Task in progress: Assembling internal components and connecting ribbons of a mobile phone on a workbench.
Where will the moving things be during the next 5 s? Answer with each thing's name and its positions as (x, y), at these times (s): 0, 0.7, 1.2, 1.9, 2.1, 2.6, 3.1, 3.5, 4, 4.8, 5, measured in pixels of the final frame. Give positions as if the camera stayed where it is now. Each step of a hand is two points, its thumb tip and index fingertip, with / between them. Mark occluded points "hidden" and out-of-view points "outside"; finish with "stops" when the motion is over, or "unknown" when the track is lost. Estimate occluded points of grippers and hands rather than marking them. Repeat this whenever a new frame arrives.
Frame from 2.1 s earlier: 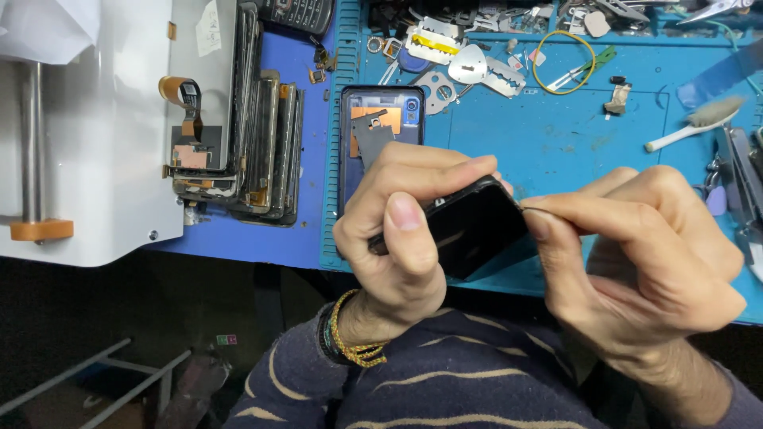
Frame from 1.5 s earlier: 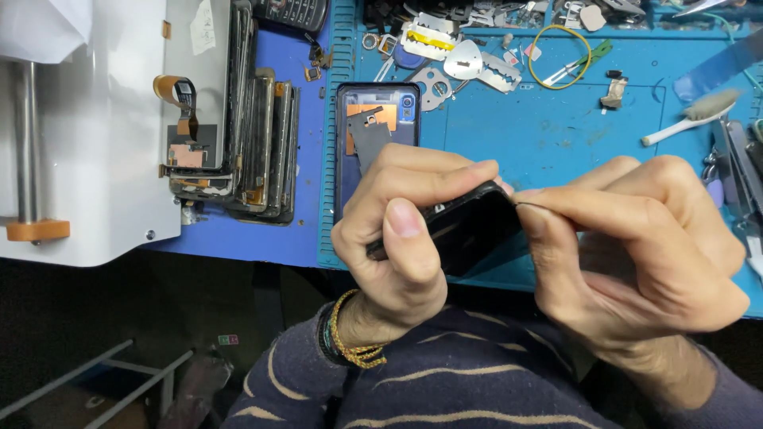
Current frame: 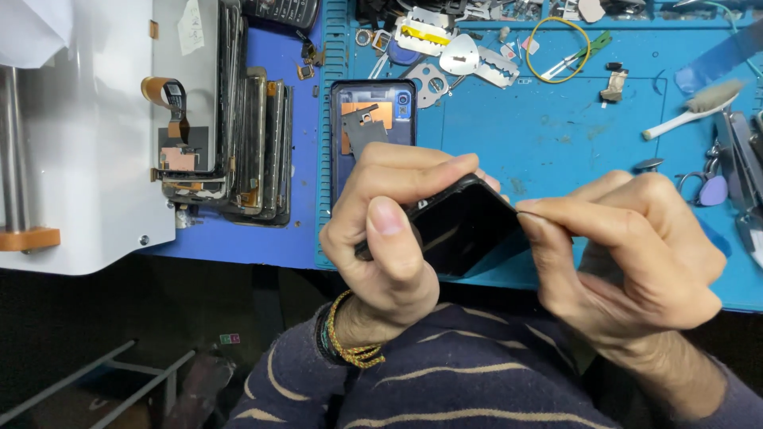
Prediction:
black smartphone: (459, 228) (450, 237) (452, 240) (438, 220) (434, 218) (417, 211) (419, 211) (435, 217) stops
left hand: (391, 198)/(457, 178) (390, 215)/(451, 196) (394, 214)/(460, 196) (338, 189)/(412, 174) (329, 190)/(395, 168) (310, 181)/(374, 162) (331, 168)/(370, 155) (357, 182)/(388, 172) (359, 179)/(385, 175) (350, 170)/(380, 162) (352, 171)/(382, 168)
right hand: (526, 203)/(540, 198) (506, 189)/(525, 181) (512, 198)/(532, 191) (538, 223)/(548, 218) (543, 229)/(550, 220) (536, 220)/(546, 214) (530, 220)/(541, 213) (501, 207)/(514, 195) (534, 227)/(546, 215) (546, 234)/(557, 226) (541, 226)/(555, 223)

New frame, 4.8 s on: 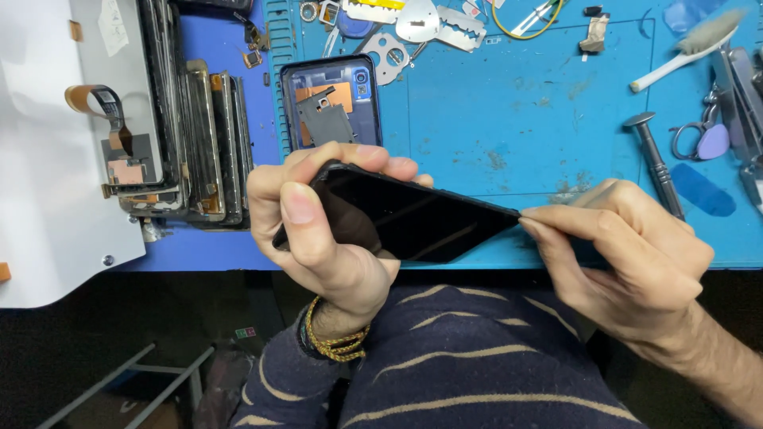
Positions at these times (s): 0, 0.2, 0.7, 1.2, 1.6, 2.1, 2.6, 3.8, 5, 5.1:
black smartphone: (399, 216) (396, 217) (395, 232) (407, 249) (408, 241) (403, 233) (397, 234) (402, 231) (428, 259) (424, 258)
left hand: (292, 183)/(333, 164) (292, 184)/(335, 172) (315, 213)/(349, 195) (355, 231)/(380, 203) (339, 222)/(369, 197) (317, 203)/(351, 183) (318, 201)/(355, 181) (324, 201)/(358, 180) (389, 232)/(417, 214) (389, 236)/(417, 218)
right hand: (530, 214)/(539, 207) (523, 207)/(536, 205) (460, 201)/(472, 189) (438, 207)/(449, 185) (507, 213)/(516, 204) (537, 226)/(547, 219) (503, 209)/(516, 208) (527, 221)/(536, 214) (471, 204)/(497, 193) (465, 203)/(491, 192)

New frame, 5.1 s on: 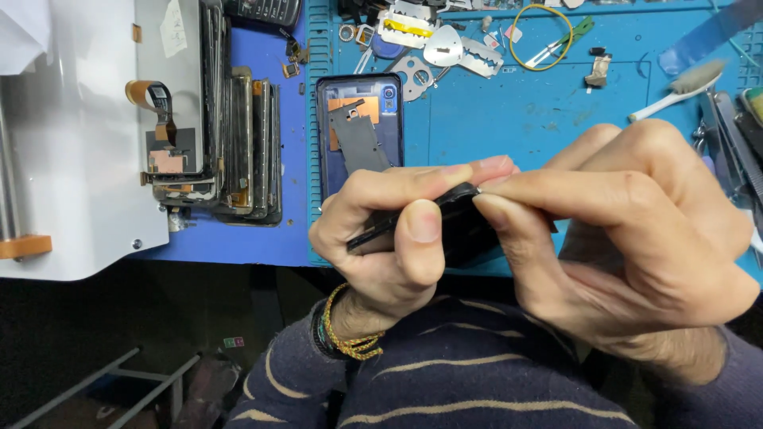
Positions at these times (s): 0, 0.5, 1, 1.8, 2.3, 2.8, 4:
black smartphone: (455, 226) (440, 212) (446, 213) (461, 228) (446, 221) (445, 220) (452, 222)
left hand: (430, 201)/(449, 194) (388, 170)/(410, 161) (387, 168)/(409, 160) (437, 195)/(452, 185) (401, 179)/(425, 175) (400, 176)/(423, 173) (402, 183)/(423, 178)
right hand: (492, 185)/(519, 171) (531, 215)/(545, 207) (552, 234)/(563, 225) (493, 189)/(522, 176) (542, 226)/(553, 222) (535, 221)/(552, 218) (541, 228)/(555, 222)

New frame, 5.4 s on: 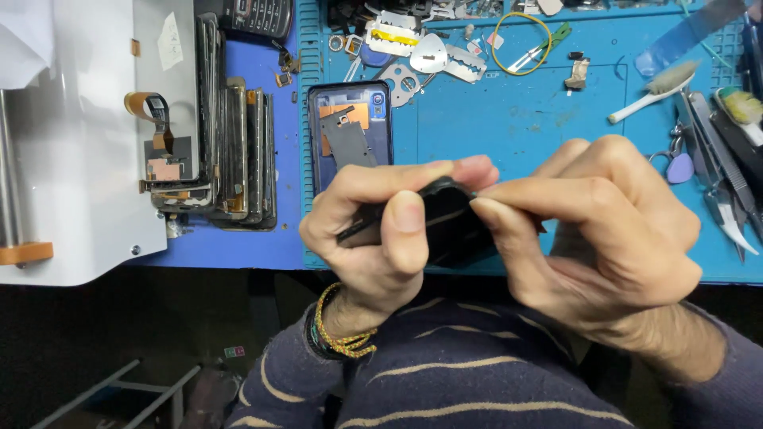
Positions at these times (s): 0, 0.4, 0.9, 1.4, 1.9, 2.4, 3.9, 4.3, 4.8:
black smartphone: (444, 225) (437, 223) (449, 229) (432, 215) (445, 213) (428, 208) (438, 226) (434, 211) (430, 209)
left hand: (418, 194)/(438, 188) (406, 189)/(431, 185) (420, 192)/(440, 187) (389, 180)/(411, 177) (384, 172)/(402, 166) (359, 157)/(385, 155) (401, 192)/(425, 187) (373, 165)/(397, 161) (371, 160)/(395, 156)
right hand: (481, 187)/(507, 178) (494, 198)/(518, 190) (483, 186)/(510, 180) (509, 211)/(526, 205) (540, 234)/(551, 225) (540, 229)/(553, 225) (477, 191)/(507, 186) (525, 220)/(538, 212) (537, 225)/(553, 221)

